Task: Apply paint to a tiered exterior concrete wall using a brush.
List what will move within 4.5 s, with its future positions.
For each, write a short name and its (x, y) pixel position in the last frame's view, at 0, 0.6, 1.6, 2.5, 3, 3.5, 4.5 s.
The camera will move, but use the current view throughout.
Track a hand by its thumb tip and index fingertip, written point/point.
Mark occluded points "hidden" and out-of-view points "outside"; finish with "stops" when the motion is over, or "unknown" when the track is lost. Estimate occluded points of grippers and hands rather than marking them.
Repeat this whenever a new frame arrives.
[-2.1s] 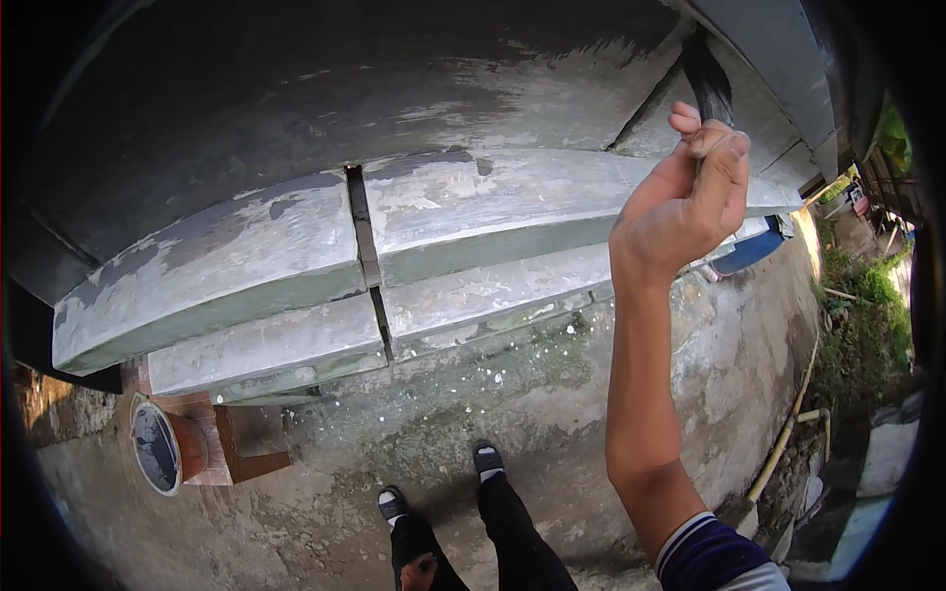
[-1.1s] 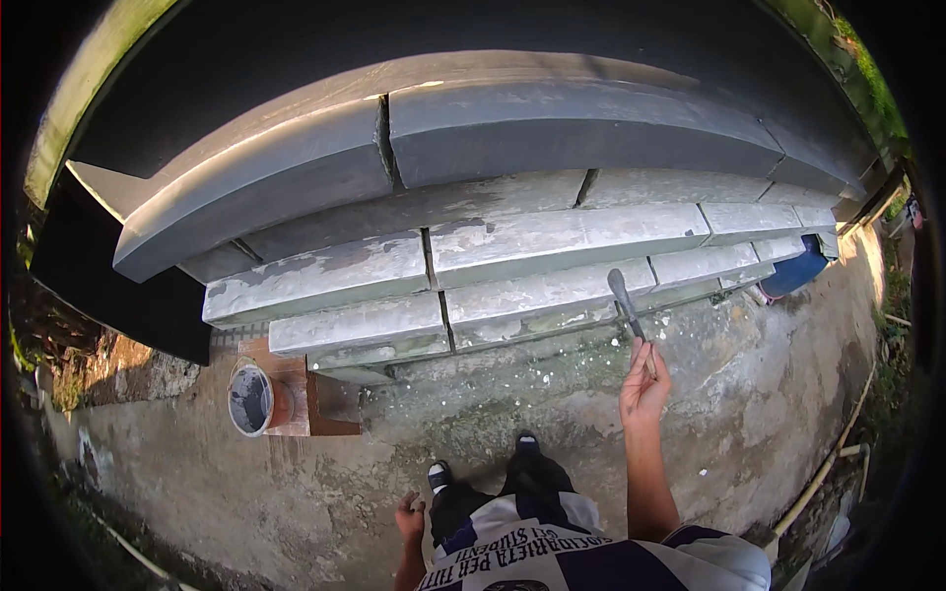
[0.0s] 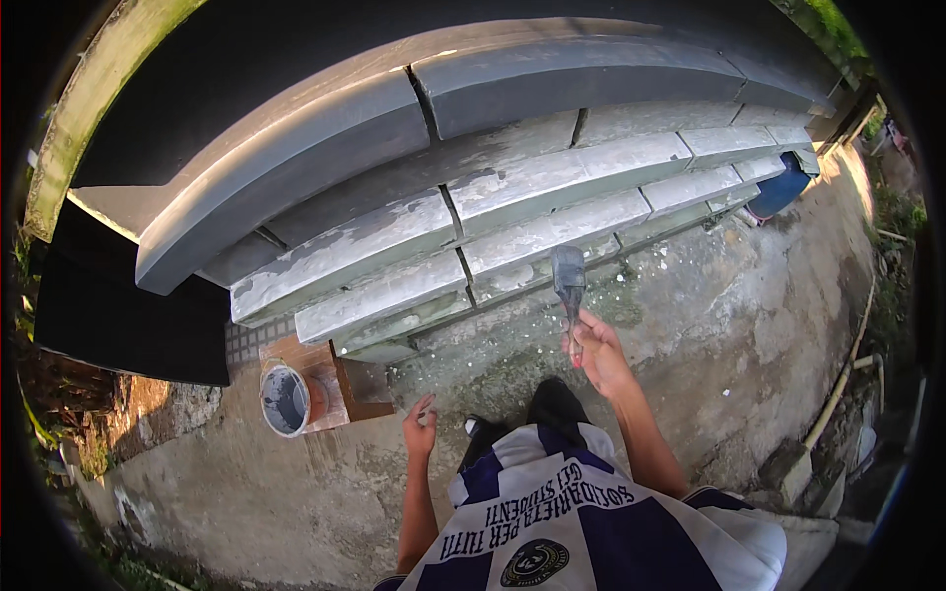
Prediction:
wide paintbrush coated in gray paint: (569, 285) (516, 162) (532, 148) (567, 170) (557, 157) (537, 159) (523, 155)
left hand: (433, 411)/(427, 397) (435, 403)/(426, 388) (429, 407)/(422, 394) (446, 379)/(438, 366) (450, 376)/(443, 364) (449, 392)/(442, 380) (415, 423)/(410, 411)
right hand: (579, 321)/(572, 307) (522, 184)/(517, 193) (549, 163)/(536, 174) (576, 181)/(568, 189) (571, 173)/(559, 181) (548, 174)/(541, 191) (516, 189)/(525, 166)

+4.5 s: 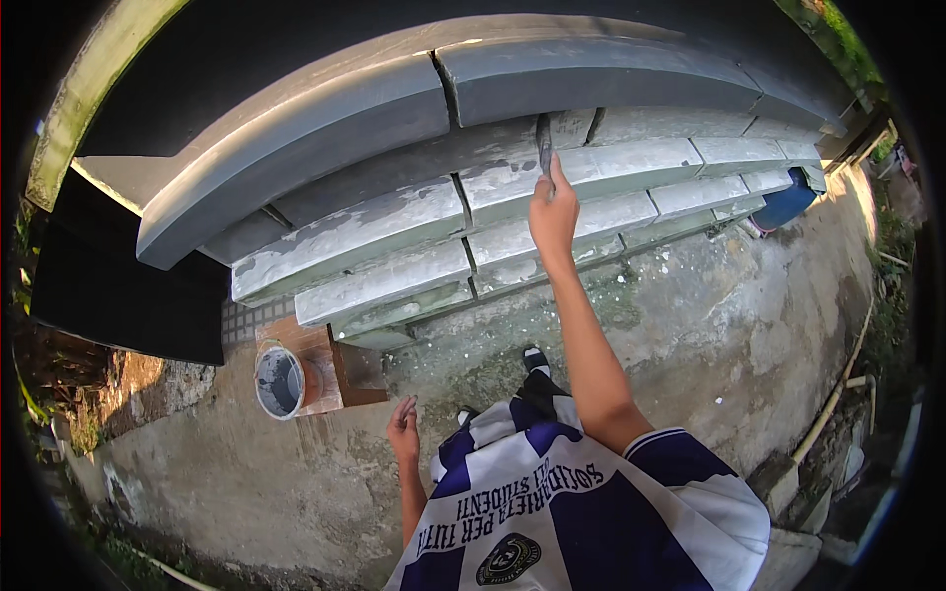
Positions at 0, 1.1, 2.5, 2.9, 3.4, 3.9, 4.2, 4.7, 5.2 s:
wide paintbrush coated in gray paint: (545, 148) (418, 183) (512, 161) (519, 177) (489, 187) (530, 167) (552, 151) (557, 139) (581, 135)
left hand: (412, 409)/(408, 397) (416, 411)/(411, 399) (409, 424)/(405, 414) (411, 416)/(407, 405) (428, 408)/(423, 399) (431, 405)/(426, 396) (435, 409)/(430, 401) (424, 409)/(420, 399) (420, 418)/(416, 408)
right hand: (537, 181)/(546, 159) (435, 206)/(440, 185) (526, 188)/(534, 172) (545, 197)/(547, 185) (519, 198)/(521, 184) (547, 192)/(551, 176) (560, 184)/(568, 163) (570, 153)/(577, 145) (594, 151)/(601, 145)

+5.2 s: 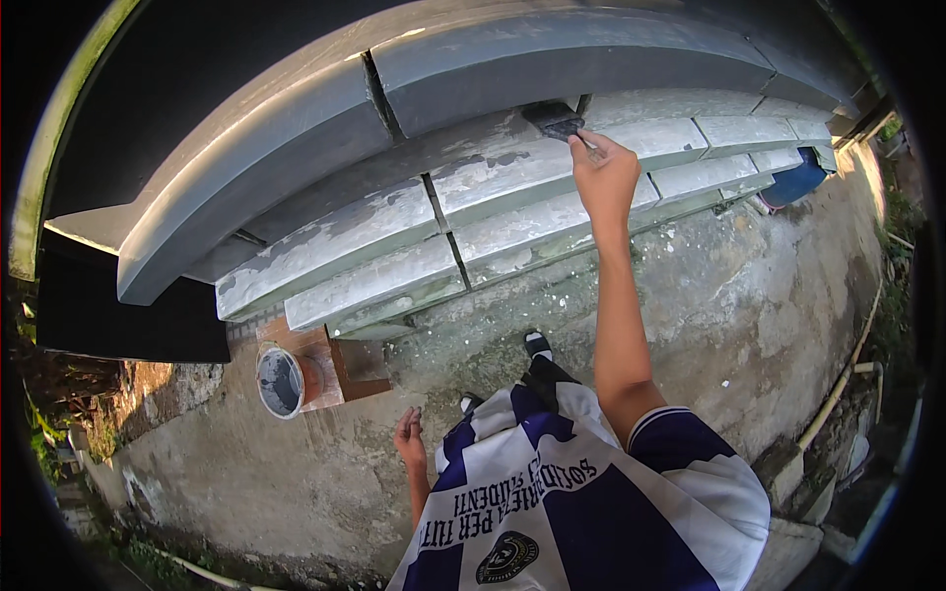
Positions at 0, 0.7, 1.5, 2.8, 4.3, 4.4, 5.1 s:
wide paintbrush coated in gray paint: (560, 124) (589, 117) (546, 154) (547, 132) (524, 147) (443, 194) (383, 206)
left hand: (413, 418)/(410, 408) (422, 407)/(419, 398) (424, 413)/(420, 404) (411, 424)/(409, 414) (446, 417)/(441, 408) (448, 421)/(444, 412) (402, 450)/(399, 442)
right hand: (576, 143)/(585, 135) (596, 143)/(599, 139) (563, 171)/(566, 167) (542, 164)/(556, 149) (532, 190)/(541, 159) (483, 219)/(481, 184) (411, 217)/(402, 213)

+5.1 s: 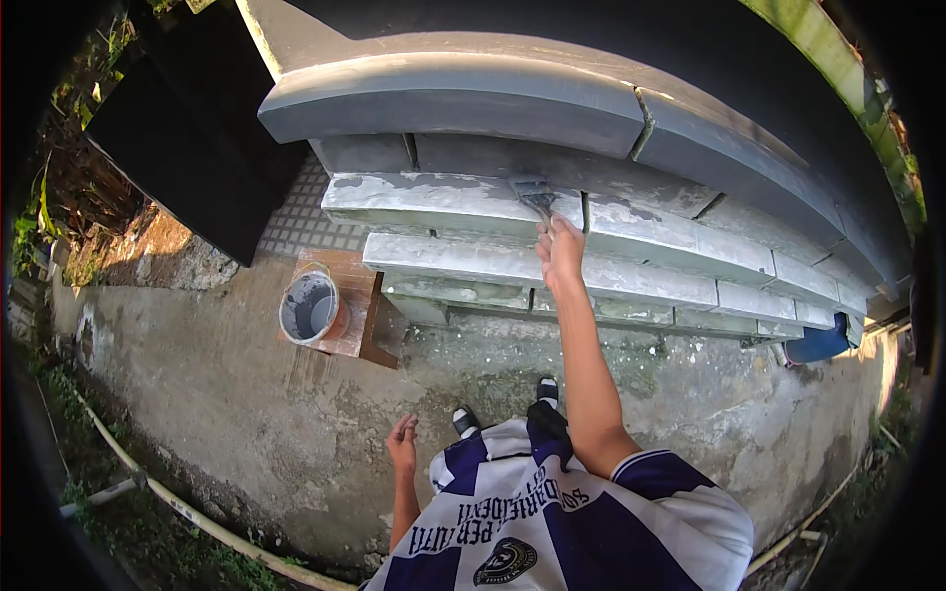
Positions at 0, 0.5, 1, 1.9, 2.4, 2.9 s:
wide paintbrush coated in gray paint: (538, 198) (465, 212) (529, 172) (438, 376) (404, 376) (327, 332)
left hand: (410, 424)/(409, 415) (404, 411)/(404, 402) (424, 404)/(421, 395) (435, 500)/(415, 508) (349, 494)/(342, 491) (312, 462)/(313, 458)
right hand: (558, 219)/(549, 212) (493, 242)/(496, 217) (501, 223)/(523, 190) (453, 370)/(455, 371) (407, 363)/(411, 359) (326, 315)/(331, 313)

